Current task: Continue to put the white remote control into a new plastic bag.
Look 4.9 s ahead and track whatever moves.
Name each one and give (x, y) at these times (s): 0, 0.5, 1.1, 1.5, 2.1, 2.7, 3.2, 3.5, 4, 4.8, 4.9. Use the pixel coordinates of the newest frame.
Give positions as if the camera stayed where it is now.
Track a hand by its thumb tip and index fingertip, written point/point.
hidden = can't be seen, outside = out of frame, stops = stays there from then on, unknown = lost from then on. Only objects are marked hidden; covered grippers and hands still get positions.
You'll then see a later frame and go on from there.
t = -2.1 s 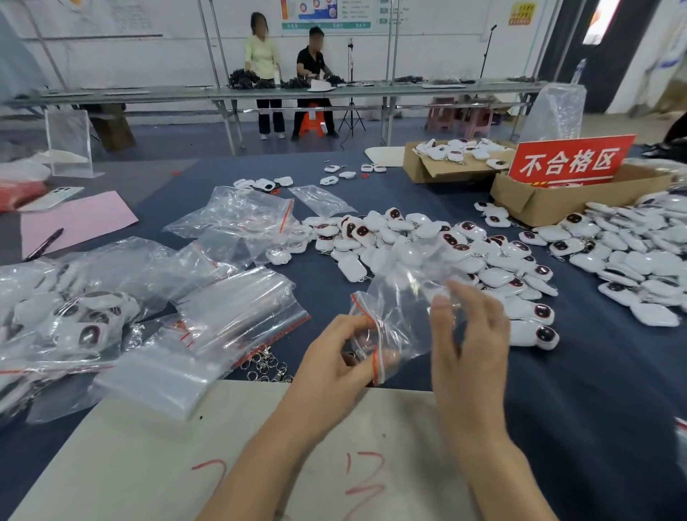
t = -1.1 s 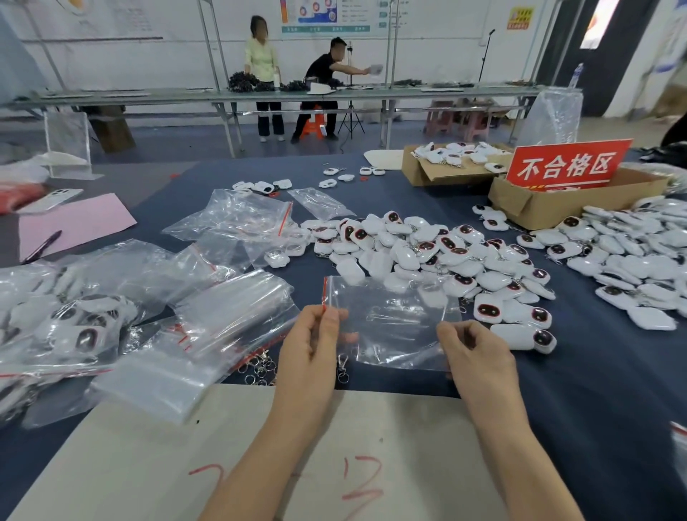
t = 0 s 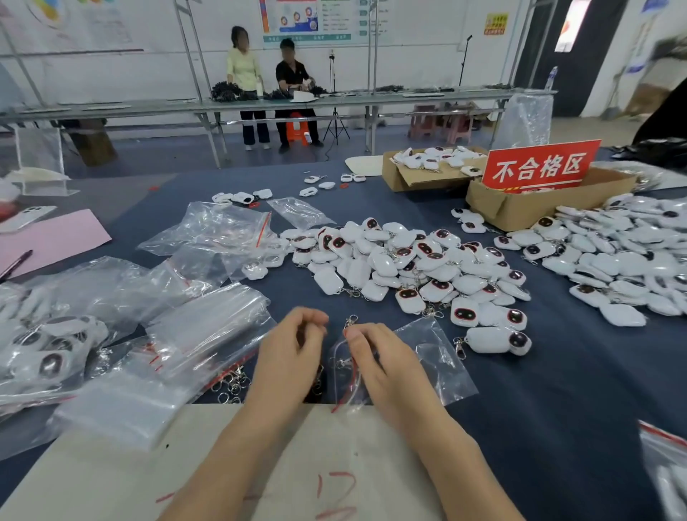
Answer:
white keychain remote control: (327, 280) (333, 283) (309, 318) (302, 311) (308, 324) (313, 323) (314, 321) (317, 317) (311, 317) (293, 330) (300, 341)
left hand: (313, 324)/(329, 321) (333, 284)/(321, 288) (317, 322)/(317, 313) (308, 317)/(316, 309) (304, 314)/(324, 309) (305, 316)/(321, 296) (316, 329)/(326, 301) (311, 325)/(310, 292) (299, 315)/(311, 298) (273, 317)/(293, 315) (281, 324)/(300, 326)
right hand: (352, 330)/(342, 341) (358, 326)/(347, 315) (354, 324)/(347, 303) (317, 316)/(306, 308) (321, 316)/(317, 313) (322, 312)/(321, 314) (326, 313)/(323, 311) (330, 309)/(326, 307) (323, 311)/(319, 303) (350, 348)/(317, 357) (346, 352)/(325, 364)

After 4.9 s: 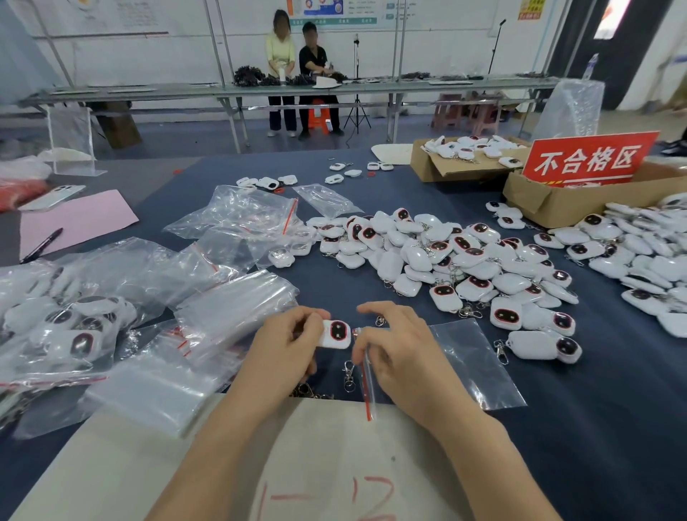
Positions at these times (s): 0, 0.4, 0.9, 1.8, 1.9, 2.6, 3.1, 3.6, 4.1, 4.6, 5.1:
white keychain remote control: (332, 334) (331, 338) (375, 375) (417, 385) stops
white keychain remote control: (407, 286) (407, 286) (407, 286) (407, 286) (411, 287) (387, 307) (378, 303) (382, 308) (384, 307) (379, 307) (378, 309)
left hand: (313, 315)/(332, 319) (314, 319)/(331, 322) (355, 345)/(374, 357) (399, 298)/(403, 275) (409, 295)/(408, 272) (388, 310)/(397, 296) (374, 302)/(385, 291) (378, 301)/(390, 289) (384, 319)/(397, 289) (380, 319)/(393, 292) (376, 316)/(381, 303)
right hand: (380, 348)/(358, 360) (381, 353)/(365, 365) (390, 341)/(371, 348) (442, 307)/(428, 289) (445, 307)/(432, 290) (391, 300)/(388, 289) (383, 307)/(381, 293) (391, 299)/(386, 295) (395, 300)/(388, 296) (390, 303)/(386, 297) (378, 315)/(376, 300)

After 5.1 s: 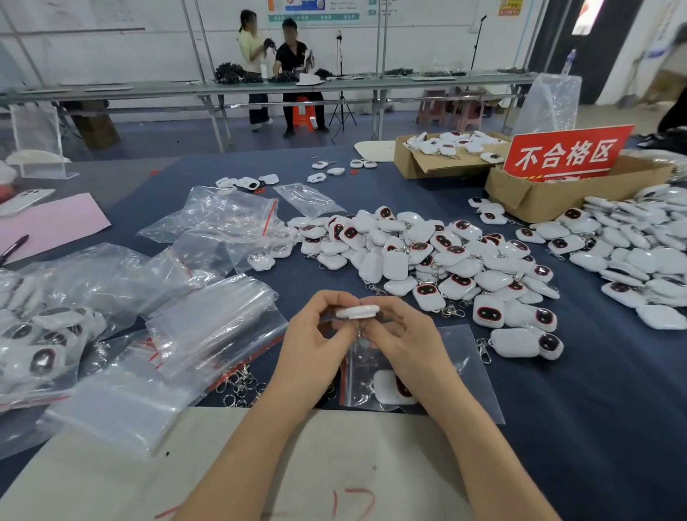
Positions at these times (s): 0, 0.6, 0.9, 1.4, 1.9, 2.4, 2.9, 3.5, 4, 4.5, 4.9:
white keychain remote control: (357, 312) (332, 317) (340, 304) (321, 299) (320, 362) (364, 361) (388, 361) (404, 364) stops
white keychain remote control: (395, 265) (395, 265) (395, 265) (395, 265) (395, 265) (395, 265) (395, 265) (395, 265) (410, 262) (412, 281) (397, 288)
left hand: (357, 319)/(360, 305) (350, 325)/(324, 317) (347, 303)/(347, 297) (336, 292)/(342, 287) (317, 359)/(333, 355) (347, 354)/(355, 350) (354, 358)/(354, 374) (323, 298)/(339, 295) (399, 266)/(398, 251) (383, 278)/(393, 283) (379, 282)/(377, 300)
right hand: (359, 318)/(356, 303) (352, 317)/(354, 296) (373, 307)/(365, 293) (377, 309)/(361, 302) (374, 318)/(353, 307) (375, 318)/(356, 306) (375, 316)/(352, 304) (399, 301)/(378, 287) (429, 296)/(415, 277) (391, 290)/(383, 285) (392, 289)/(378, 281)

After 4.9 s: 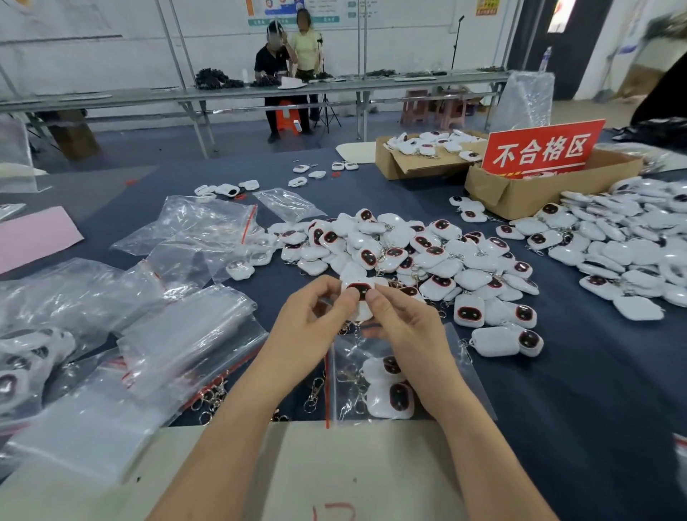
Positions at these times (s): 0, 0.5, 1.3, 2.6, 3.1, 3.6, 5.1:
white keychain remote control: (360, 298) (366, 299) (363, 299) (365, 286) (370, 289) (335, 288) (313, 368)
left hand: (355, 288)/(354, 306) (361, 291)/(366, 303) (366, 306)/(365, 303) (361, 301)/(369, 279) (365, 302)/(373, 283) (347, 300)/(337, 281) (310, 363)/(317, 374)
right hand: (369, 294)/(355, 286) (374, 291)/(362, 286) (374, 293)/(358, 288) (370, 298)/(363, 275) (372, 297)/(369, 266) (385, 288)/(377, 276) (382, 300)/(369, 289)

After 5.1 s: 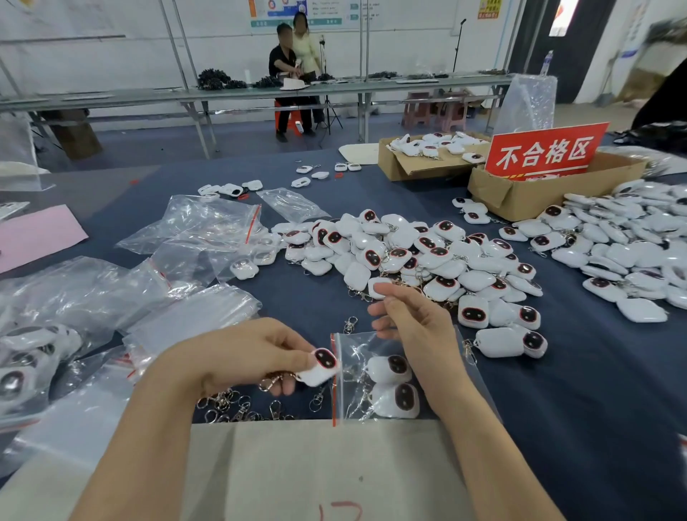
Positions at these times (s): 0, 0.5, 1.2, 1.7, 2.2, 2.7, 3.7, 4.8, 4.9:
white keychain remote control: (318, 366) (349, 349) (371, 345) (382, 346) stops
white keychain remote control: (356, 276) (356, 276) (356, 276) (356, 276) (361, 273) (370, 281) stops
left hand: (315, 361)/(322, 373) (329, 349)/(334, 330) (345, 337)/(346, 331) (311, 300)/(324, 303) (363, 282)/(358, 257) (346, 279)/(377, 297) (367, 292)/(371, 281) stops
right hand: (387, 300)/(374, 288) (373, 312)/(355, 303) (373, 313)/(345, 298) (418, 293)/(398, 277) (413, 296)/(400, 282) (377, 283)/(367, 296) (376, 291)/(372, 262) (376, 288)/(373, 272) (379, 289)/(377, 276)

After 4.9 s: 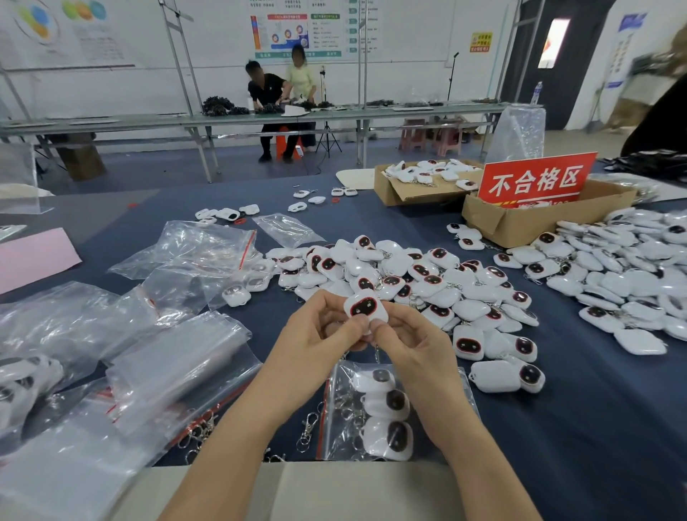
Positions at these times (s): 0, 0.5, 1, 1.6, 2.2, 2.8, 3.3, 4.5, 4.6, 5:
clear zip bag with red strip: (399, 411) (399, 411) (399, 411) (399, 411) (399, 411) (399, 411) (399, 411) (409, 414) (414, 414) (415, 413)
white keychain remote control: (365, 312) (360, 315) (360, 319) (352, 323) (348, 318) (351, 317) (352, 312) (306, 405) (315, 407) (348, 401)
left hand: (363, 322)/(360, 316) (359, 322)/(362, 290) (365, 321)/(370, 312) (353, 339)/(353, 328) (345, 316)/(353, 300) (337, 313)/(349, 302) (343, 325)/(346, 301) (309, 392)/(321, 381) (321, 393)/(322, 389) (332, 391)/(334, 385)
right hand: (370, 321)/(368, 308) (378, 315)/(368, 298) (387, 308)/(364, 306) (361, 335)/(358, 312) (382, 316)/(379, 299) (402, 313)/(390, 296) (405, 314)/(400, 299) (363, 363)/(328, 350) (363, 363)/(329, 352) (373, 354)/(336, 341)

